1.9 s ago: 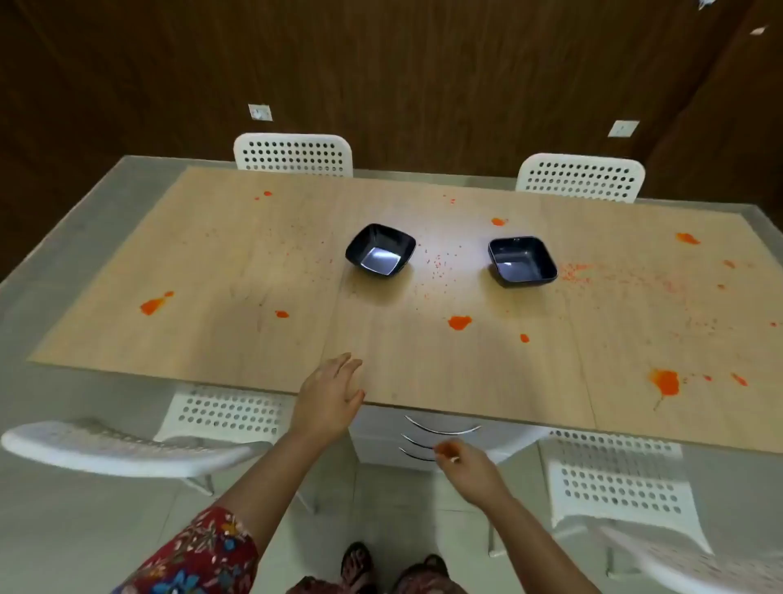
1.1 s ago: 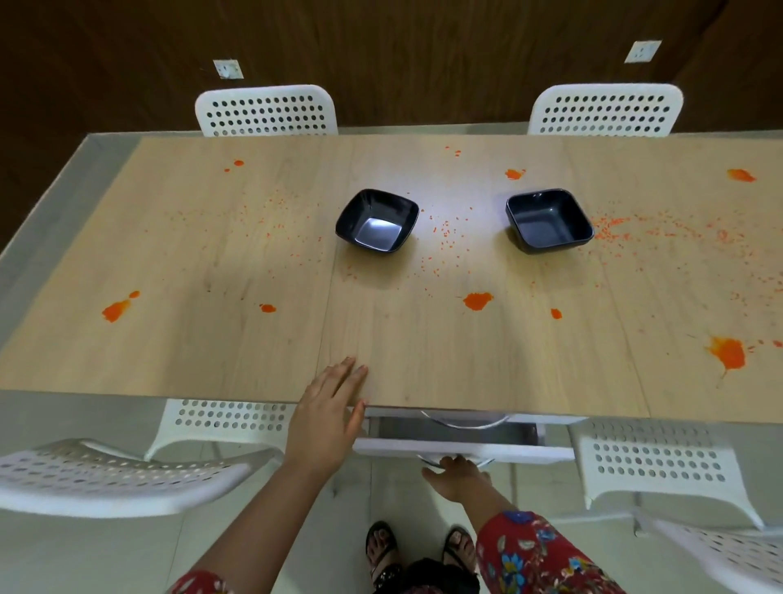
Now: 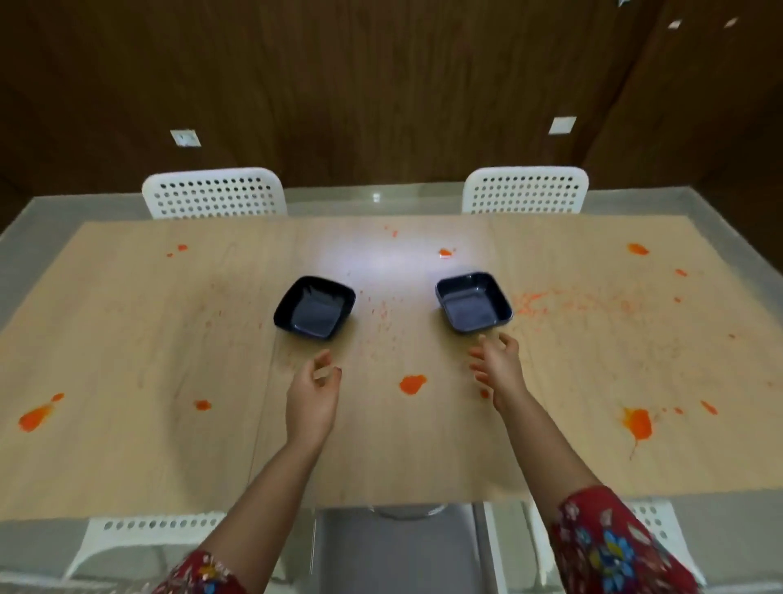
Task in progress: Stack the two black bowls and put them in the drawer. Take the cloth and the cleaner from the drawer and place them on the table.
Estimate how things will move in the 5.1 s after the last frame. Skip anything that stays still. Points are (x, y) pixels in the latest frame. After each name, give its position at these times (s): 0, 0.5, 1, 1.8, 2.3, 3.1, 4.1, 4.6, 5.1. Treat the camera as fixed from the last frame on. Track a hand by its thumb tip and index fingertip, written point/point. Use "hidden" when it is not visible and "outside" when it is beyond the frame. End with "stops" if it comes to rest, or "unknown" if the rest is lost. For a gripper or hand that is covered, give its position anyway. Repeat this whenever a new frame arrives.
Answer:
black square bowl: (314, 307) (316, 306) (346, 366) outside (410, 574) (401, 576) hidden hidden hidden
black square bowl: (473, 301) (461, 304) (406, 346) (402, 593) (411, 571) (401, 572) hidden hidden hidden
white drawer with metal handle: (404, 557) (404, 557) (404, 557) (404, 557) (404, 557) (404, 557) (414, 519) (393, 525) (393, 525)
left hand: (335, 366)/(329, 353) (310, 331)/(269, 322) (324, 371)/(333, 351) (323, 562)/(336, 536) (320, 532)/(311, 479) (322, 539)/(310, 485) (320, 528)/(311, 487) (322, 525)/(310, 488) (322, 522)/(313, 490)
right hand: (482, 337)/(493, 334) (479, 328)/(477, 324) (440, 358)/(426, 346) outside outside/(440, 559) outside (401, 549)/(409, 529) (418, 545)/(419, 514) (391, 525)/(400, 517)

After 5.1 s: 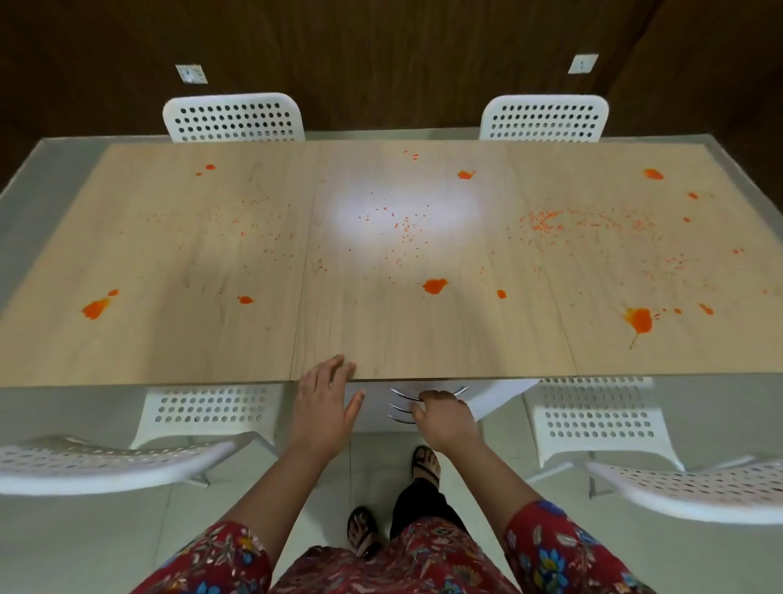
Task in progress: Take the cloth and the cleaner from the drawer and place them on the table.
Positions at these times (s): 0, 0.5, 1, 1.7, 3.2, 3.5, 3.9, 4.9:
white drawer with metal handle: (428, 388) (437, 448) (429, 481) (429, 481) (429, 481) (429, 481) (433, 487) (443, 388)
blue cloth: hidden (389, 425) (391, 478) (387, 459) (330, 328) (324, 327) stops
clear spray bottle with blue nozzle: hidden (453, 469) (453, 469) (453, 469) (387, 273) (386, 271) stops
left hand: (359, 388)/(349, 370) (360, 397)/(347, 361) (359, 399)/(347, 360) (387, 436)/(385, 434) (318, 331)/(319, 324) (341, 352)/(331, 313) (351, 376)/(342, 336) (343, 381)/(342, 345)
right hand: (416, 400)/(423, 399) (430, 455)/(423, 510) (403, 461)/(418, 461) (426, 431)/(414, 441) (375, 293)/(392, 268) (376, 309)/(411, 274) (439, 555)/(431, 574) (434, 417)/(432, 412)

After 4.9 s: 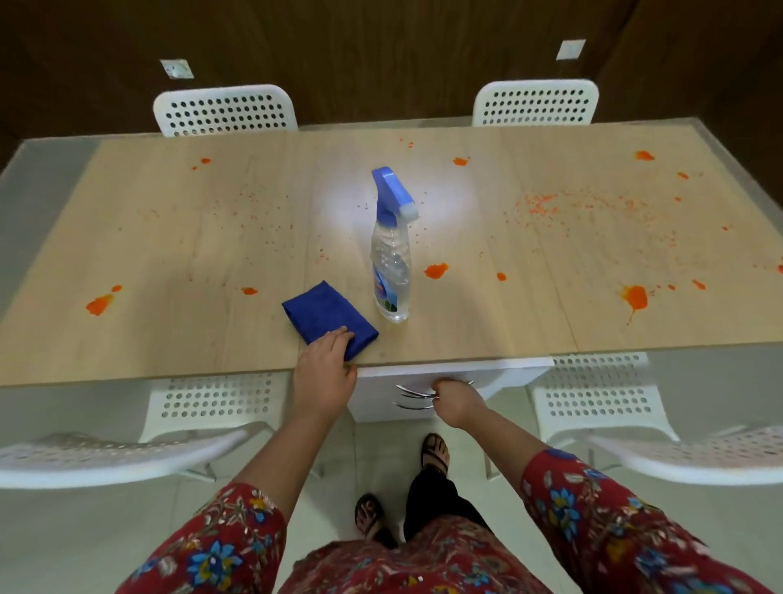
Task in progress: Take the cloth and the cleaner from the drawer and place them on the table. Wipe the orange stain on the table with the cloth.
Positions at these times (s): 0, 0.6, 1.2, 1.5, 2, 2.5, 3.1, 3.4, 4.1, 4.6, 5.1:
white drawer with metal handle: (447, 371) (426, 371) (426, 371) (426, 371) (426, 371) (426, 371) (426, 371) hidden hidden hidden hidden
blue cloth: (329, 320) (348, 338) (468, 304) (435, 310) (365, 310) (372, 301) (456, 303) (547, 219) (639, 182) (740, 166) (703, 178)
clear spray bottle with blue nozzle: (391, 251) (391, 251) (394, 245) (384, 248) (159, 262) (124, 266) (151, 286) (151, 286) hidden hidden hidden
left hand: (351, 366)/(348, 331) (345, 344)/(352, 331) (425, 294)/(377, 258) (408, 281)/(379, 264) (213, 289)/(180, 290) (208, 299)/(145, 301) (432, 266)/(433, 239) (520, 207)/(517, 210) (623, 171)/(614, 156) (603, 171)/(595, 159) (581, 173)/(571, 153)
right hand: (439, 398)/(438, 394) (404, 383)/(418, 332) (469, 310)/(477, 297) (449, 312)/(442, 298) (375, 305)/(368, 297) (373, 296)/(367, 290) (460, 302)/(457, 277) (598, 186)/(551, 201) (656, 175)/(629, 167) (728, 164)/(729, 174) (700, 187)/(706, 186)

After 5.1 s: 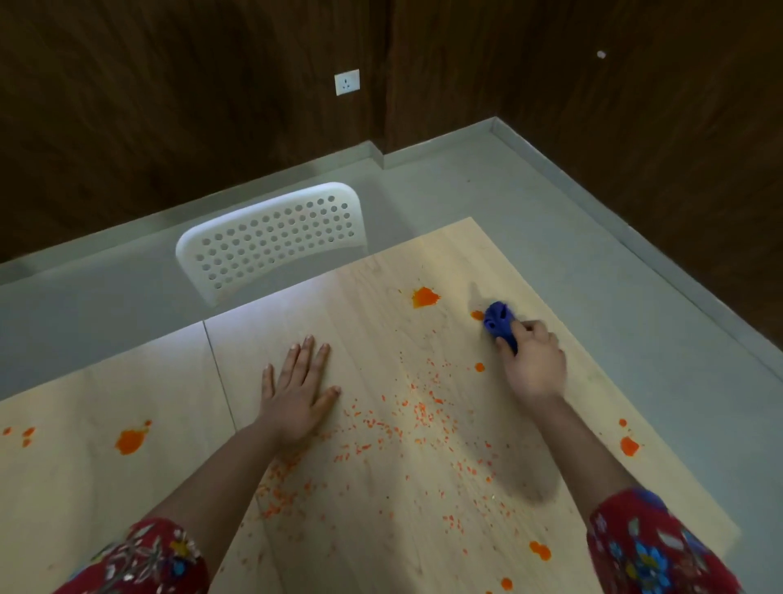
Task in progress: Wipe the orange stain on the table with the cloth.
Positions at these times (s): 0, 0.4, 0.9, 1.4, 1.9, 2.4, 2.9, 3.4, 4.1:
blue cloth: (500, 325) (458, 329) (406, 352) (419, 354) (338, 384) (275, 419) (508, 358) (470, 378) (567, 448)
orange crumbs: (398, 429) (398, 429) (398, 429) (357, 454) (309, 489) (352, 469) (362, 492) stops
left hand: (339, 383)/(321, 340) (337, 384)/(323, 339) (304, 407)/(294, 353) (298, 414)/(290, 360) (276, 455)/(253, 396) (259, 478)/(233, 419) (329, 546)/(306, 426) (330, 547)/(305, 423) (329, 590)/(352, 504)
right hand: (501, 339)/(509, 327) (467, 341)/(465, 324) (419, 362)/(409, 346) (428, 366)/(420, 349) (351, 391)/(338, 365) (295, 425)/(268, 402) (509, 374)/(519, 356) (471, 399)/(481, 380) (564, 467)/(576, 453)

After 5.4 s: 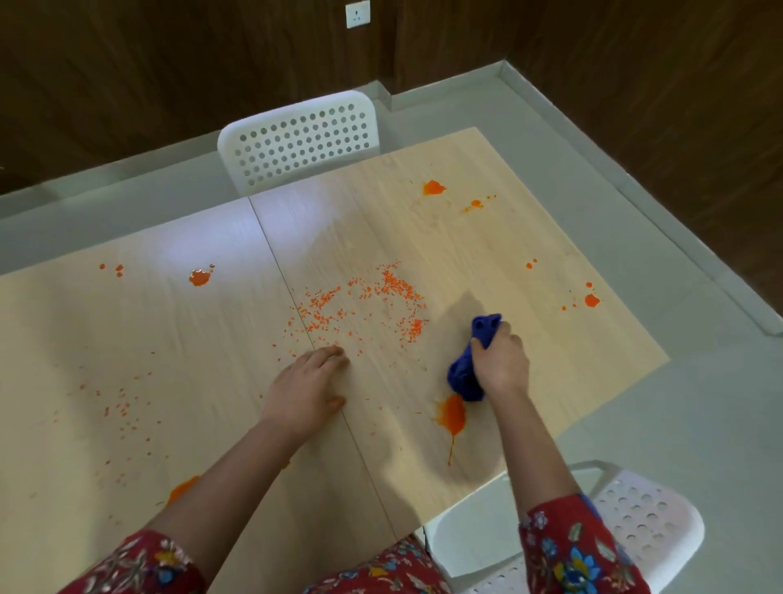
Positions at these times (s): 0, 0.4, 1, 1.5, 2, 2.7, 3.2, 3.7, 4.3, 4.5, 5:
blue cloth: (472, 358) (456, 330) (462, 260) (420, 248) (341, 270) (374, 259) (304, 317) (356, 324) (384, 413) (333, 401) (308, 421)
orange crumbs: (377, 304) (377, 304) (377, 304) (351, 313) (330, 315) (344, 333) (307, 354) (310, 355) (288, 368) stops
left hand: (346, 394)/(347, 349) (334, 383)/(326, 337) (308, 368)/(272, 317) (305, 371)/(272, 313) (269, 373)/(232, 326) (270, 376)/(232, 329) (266, 379)/(231, 331) (248, 417)/(222, 361) (242, 418)/(222, 363) (241, 419)/(224, 363) (179, 456)/(164, 409)
right hand: (478, 337)/(498, 332) (460, 312)/(480, 307) (460, 275)/(473, 261) (424, 267)/(429, 248) (351, 284)/(343, 256) (374, 267)/(367, 256) (312, 330)/(301, 307) (358, 343)/(365, 314) (380, 411)/(392, 398) (331, 393)/(339, 390) (309, 400)/(340, 383)

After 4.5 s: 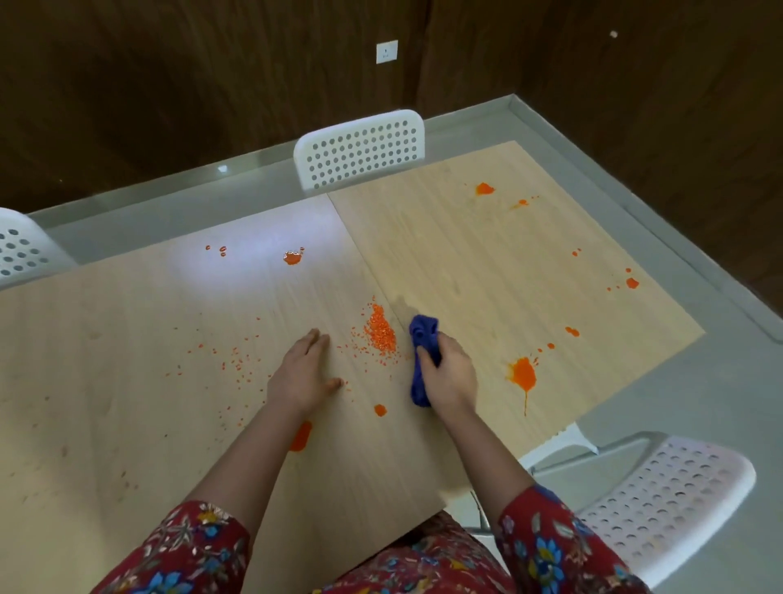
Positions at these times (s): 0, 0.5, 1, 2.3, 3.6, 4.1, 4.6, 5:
blue cloth: (423, 358) (400, 376) (368, 377) (356, 271) (356, 355) (399, 458) (334, 397) (401, 339)
orange crumbs: (380, 331) (379, 330) (344, 329) (294, 355) stops
left hand: (339, 376)/(321, 327) (293, 402)/(276, 363) (252, 419)/(228, 381) (251, 404)/(212, 358) (248, 403)/(210, 360) (220, 434)/(200, 398) (210, 449)/(191, 407) (212, 440)/(194, 409)
right hand: (423, 350)/(426, 349) (403, 356)/(425, 345) (364, 359)/(382, 338) (363, 280)/(364, 268) (353, 341)/(361, 329) (397, 441)/(408, 427) (343, 378)/(350, 368) (406, 325)/(419, 320)

